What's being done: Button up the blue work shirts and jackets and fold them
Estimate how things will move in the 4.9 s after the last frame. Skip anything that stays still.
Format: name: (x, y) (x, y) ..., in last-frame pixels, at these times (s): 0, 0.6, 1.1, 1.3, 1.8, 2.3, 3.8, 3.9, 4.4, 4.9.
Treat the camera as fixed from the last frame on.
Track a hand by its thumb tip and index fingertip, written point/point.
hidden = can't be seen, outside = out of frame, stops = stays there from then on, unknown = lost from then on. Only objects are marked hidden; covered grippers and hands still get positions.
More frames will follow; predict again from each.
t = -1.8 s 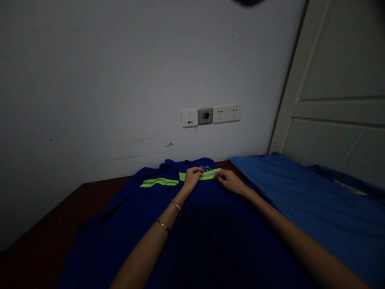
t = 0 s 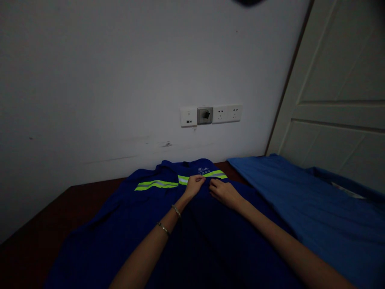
right hand: (212, 193)/(211, 191) (212, 189)/(211, 190) (213, 186)/(213, 187) (213, 186)/(213, 187) (214, 185)/(213, 185) (213, 186)/(212, 186) (215, 185)/(210, 183) (215, 185)/(211, 185) (216, 185)/(213, 186) (217, 187)/(212, 187)

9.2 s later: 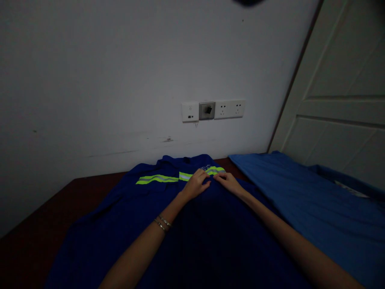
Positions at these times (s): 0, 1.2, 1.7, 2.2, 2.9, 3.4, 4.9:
dark blue work jacket with reflective stripes: (184, 218) (184, 220) (185, 229) (185, 229) (185, 237) (188, 240) (191, 244)
left hand: (210, 182)/(211, 179) (209, 173)/(210, 174) (192, 165)/(195, 167) (172, 167)/(173, 165) (173, 188)/(176, 186) (181, 204)/(184, 202) (180, 205)/(182, 203)
right hand: (213, 177)/(212, 180) (217, 180)/(216, 181) (203, 191)/(201, 192) (179, 209)/(184, 204) (193, 207)/(186, 206) (194, 202)/(189, 197) (189, 203)/(190, 204)

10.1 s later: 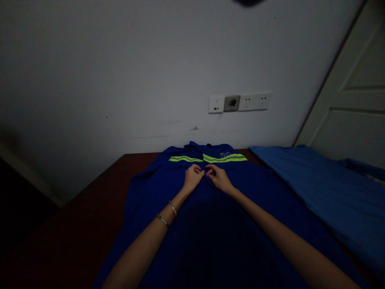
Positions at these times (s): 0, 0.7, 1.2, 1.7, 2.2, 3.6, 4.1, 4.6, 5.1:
left hand: (203, 172)/(202, 171) (206, 176)/(201, 173) (205, 177)/(203, 173) (204, 178)/(205, 177) (207, 178)/(208, 177) (206, 177)/(207, 178) (207, 177)/(207, 177) (207, 176)/(207, 176) (207, 174)/(207, 174)
right hand: (209, 174)/(205, 168) (209, 176)/(205, 169) (209, 177)/(206, 170) (210, 177)/(209, 170) (210, 175)/(210, 169) (209, 175)/(208, 176) (210, 174)/(208, 175) (209, 172)/(208, 173) (209, 169)/(208, 170)

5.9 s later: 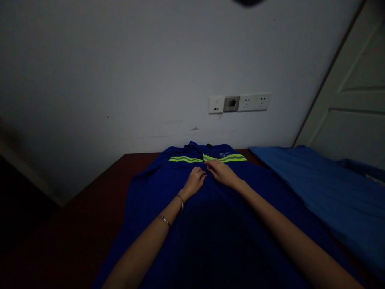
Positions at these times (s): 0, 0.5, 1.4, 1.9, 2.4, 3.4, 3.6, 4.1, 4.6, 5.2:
dark blue work jacket with reflective stripes: (211, 207) (211, 207) (211, 207) (211, 208) (211, 208) (211, 208) (210, 208) (211, 208) (209, 210) (208, 225)
left hand: (207, 175)/(208, 175) (206, 176)/(208, 177) (206, 176)/(208, 177) (206, 175)/(209, 176) (209, 176)/(208, 175) (207, 177)/(209, 177) (207, 177)/(208, 178) (206, 176)/(207, 175) (199, 175)/(204, 173) (192, 181)/(197, 180)
right hand: (211, 169)/(204, 164) (210, 173)/(201, 168) (209, 172)/(212, 166) (209, 172)/(214, 166) (210, 171)/(213, 165) (209, 173)/(209, 174) (209, 174)/(208, 175) (209, 173)/(208, 173) (215, 171)/(212, 171) (209, 198)/(214, 194)

